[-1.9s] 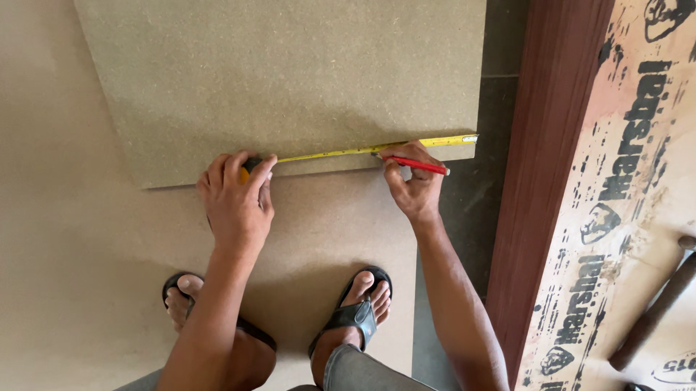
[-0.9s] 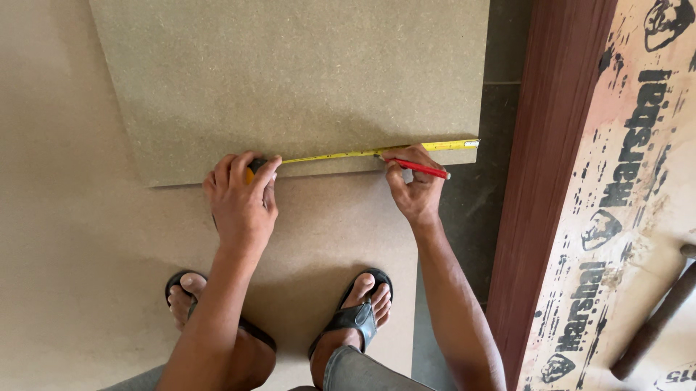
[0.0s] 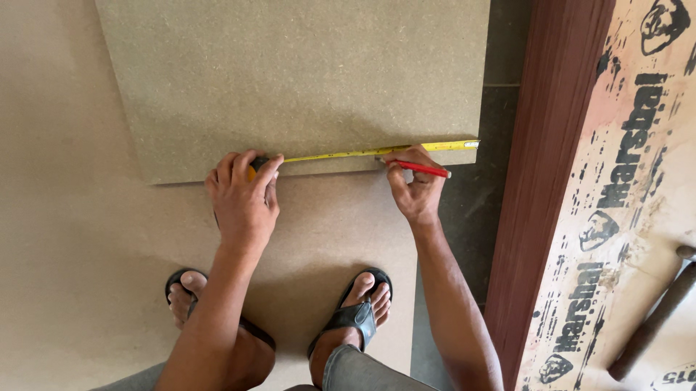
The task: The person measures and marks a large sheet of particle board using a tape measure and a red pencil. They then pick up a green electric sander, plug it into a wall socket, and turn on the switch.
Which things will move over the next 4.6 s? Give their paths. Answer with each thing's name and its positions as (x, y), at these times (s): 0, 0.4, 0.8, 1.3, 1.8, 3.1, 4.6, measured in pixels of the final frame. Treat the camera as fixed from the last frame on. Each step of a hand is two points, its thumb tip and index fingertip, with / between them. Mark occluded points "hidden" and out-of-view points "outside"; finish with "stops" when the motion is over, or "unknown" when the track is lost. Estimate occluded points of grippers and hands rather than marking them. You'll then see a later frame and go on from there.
yellow and black tape measure: (256, 167) (255, 163) (253, 156) (234, 89) (220, 54) outside (199, 10)
red pencil: (415, 166) (413, 164) (413, 155) (408, 162) (468, 120) (369, 106) outside
left hand: (273, 179)/(278, 161) (271, 175)/(277, 156) (270, 166)/(275, 149) (247, 106)/(247, 93) (229, 57)/(226, 27) (246, 13)/outside (224, 26)/outside
right hand: (396, 165)/(390, 158) (395, 162)/(388, 155) (398, 155)/(390, 149) (386, 163)/(374, 160) (445, 106)/(443, 93) (363, 98)/(368, 73) outside

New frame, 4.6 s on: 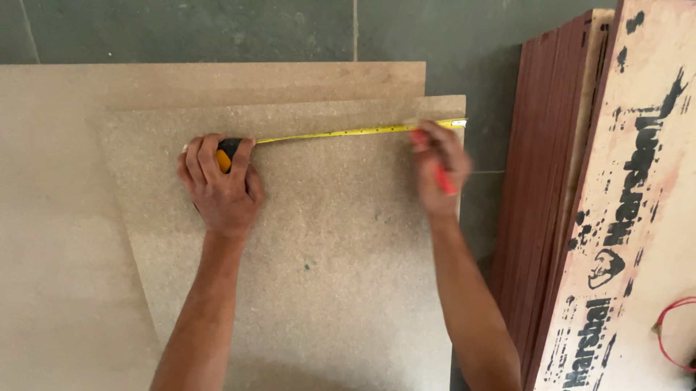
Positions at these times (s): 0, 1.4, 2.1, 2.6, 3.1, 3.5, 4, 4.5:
yellow and black tape measure: (227, 155) (197, 152) (207, 161) (247, 120) (262, 109) (265, 104) (247, 105) (236, 110)
red pencil: (436, 165) (374, 127) (383, 151) (409, 104) (421, 95) (421, 78) (403, 82) (390, 102)
left hand: (247, 166)/(250, 143) (250, 171)/(252, 147) (248, 174)/(252, 152) (243, 186)/(251, 163) (243, 181)/(252, 159) (242, 179)/(250, 158) stops
right hand: (427, 147)/(424, 134) (377, 144)/(371, 133) (382, 155)/(377, 147) (387, 179)/(382, 163) (388, 179)/(381, 165) (387, 172)/(380, 159) stops

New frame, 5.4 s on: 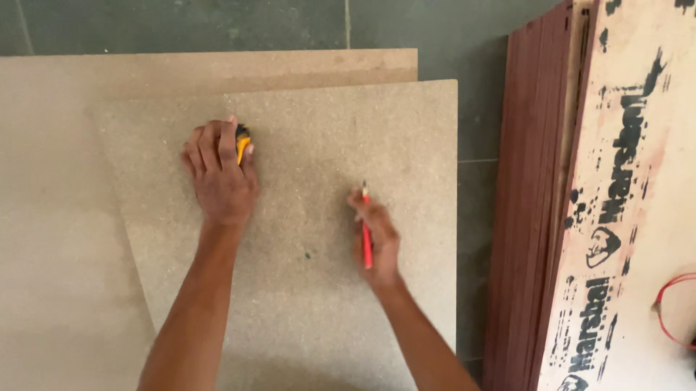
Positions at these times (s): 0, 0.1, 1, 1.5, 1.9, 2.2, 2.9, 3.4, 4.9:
yellow and black tape measure: (239, 144) (229, 157) outside outside (432, 389) stops
red pencil: (367, 228) (345, 286) outside outside outside stops
particle board sheet: (299, 255) (299, 255) (299, 255) (299, 255) (299, 255) (426, 93) (461, 124) (462, 187) (522, 272)
left hand: (248, 145)/(228, 120) (244, 148)/(219, 122) (312, 357)/(297, 338) (341, 322)/(325, 296) (281, 308)/(251, 295) (278, 297)/(253, 280) (288, 305)/(264, 286) (282, 314)/(256, 296) (280, 317)/(254, 301)
right hand: (362, 217)/(352, 201) (340, 255)/(335, 232) (321, 285)/(326, 255) (366, 336)/(360, 304) (516, 293)/(552, 274) (561, 262)/(548, 271) (560, 283)/(545, 288) (545, 303)/(551, 299) (510, 330)/(531, 322)

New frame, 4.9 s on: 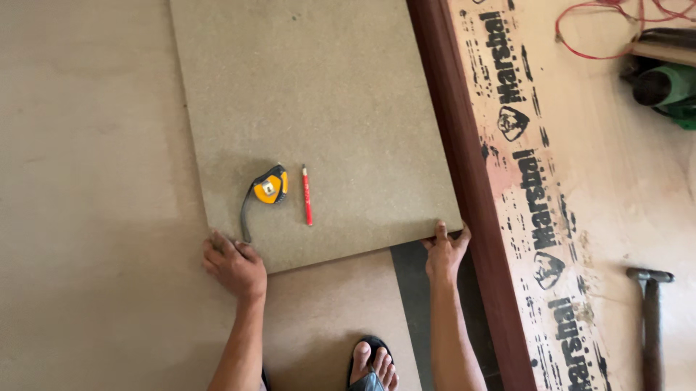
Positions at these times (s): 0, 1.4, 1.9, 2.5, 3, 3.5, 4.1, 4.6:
yellow and black tape measure: (270, 187) (270, 187) (266, 184) outside stops
red pencil: (307, 197) (307, 197) (287, 182) outside stops
particle board sheet: (310, 103) (313, 113) (357, 324) stops
green electric sander: (663, 78) (663, 78) (663, 78) (663, 78) (663, 78) (663, 78) outside hidden
black power cord: (668, 38) (668, 38) (668, 38) (668, 38) (668, 38) (668, 38) outside hidden
left hand: (239, 246)/(214, 233) (246, 230)/(217, 215) (278, 199)/(267, 171) (158, 336)/(157, 311) unknown
right hand: (440, 227)/(464, 221) (441, 216)/(469, 206) (308, 206)/(305, 196) (216, 330)/(219, 288) outside outside outside unknown

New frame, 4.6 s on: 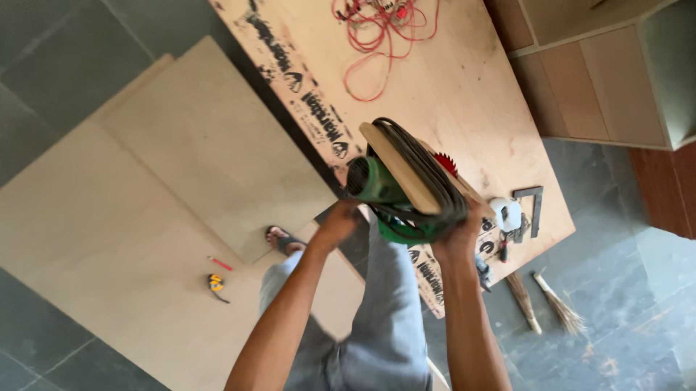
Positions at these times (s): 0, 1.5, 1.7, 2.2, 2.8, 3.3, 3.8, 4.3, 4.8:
green electric sander: (411, 185) outside outside outside outside outside outside outside outside
black power cord: (419, 174) (33, 235) (6, 212) outside outside outside outside stops
left hand: (360, 215)/(369, 198) outside outside outside outside outside outside outside outside
right hand: (477, 201)/(450, 188) outside outside outside outside outside outside outside outside

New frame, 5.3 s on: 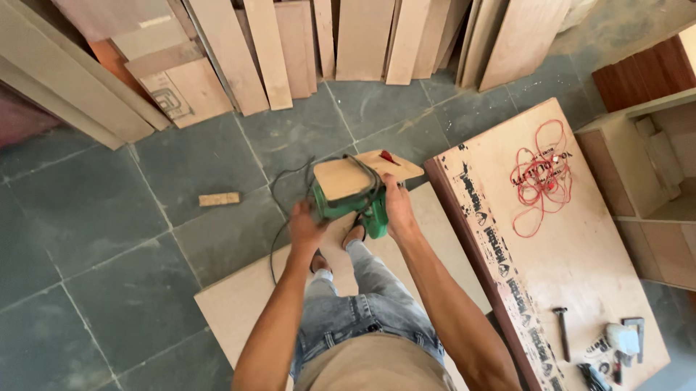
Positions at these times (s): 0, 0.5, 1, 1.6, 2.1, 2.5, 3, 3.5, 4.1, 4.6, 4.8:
green electric sander: (357, 189) (369, 201) (397, 195) (582, 266) (579, 277) (570, 264) (659, 229) (659, 229) hidden hidden hidden
black power cord: (278, 201) (284, 208) (310, 191) (394, 224) (442, 256) (441, 272) (470, 242) (532, 234) (500, 156) (430, 136) (478, 104)
left hand: (329, 224)/(314, 208) (190, 206)/(181, 206) (349, 228)/(343, 216) (378, 210)/(375, 215) (422, 268)/(416, 267) (415, 261)/(411, 259) (457, 261)/(453, 260) (494, 231)/(489, 231) (450, 153)/(438, 148) (497, 135)/(484, 128) (450, 131)/(437, 130)
right hand: (386, 176)/(372, 178) (396, 179)/(380, 180) (411, 191)/(400, 194) (501, 289)/(482, 284) (512, 305)/(507, 303) (527, 292)/(519, 288) (536, 268)/(526, 267) (573, 230)/(565, 228) (577, 166)/(570, 167) (504, 125)/(499, 127) (587, 52)/(581, 50)

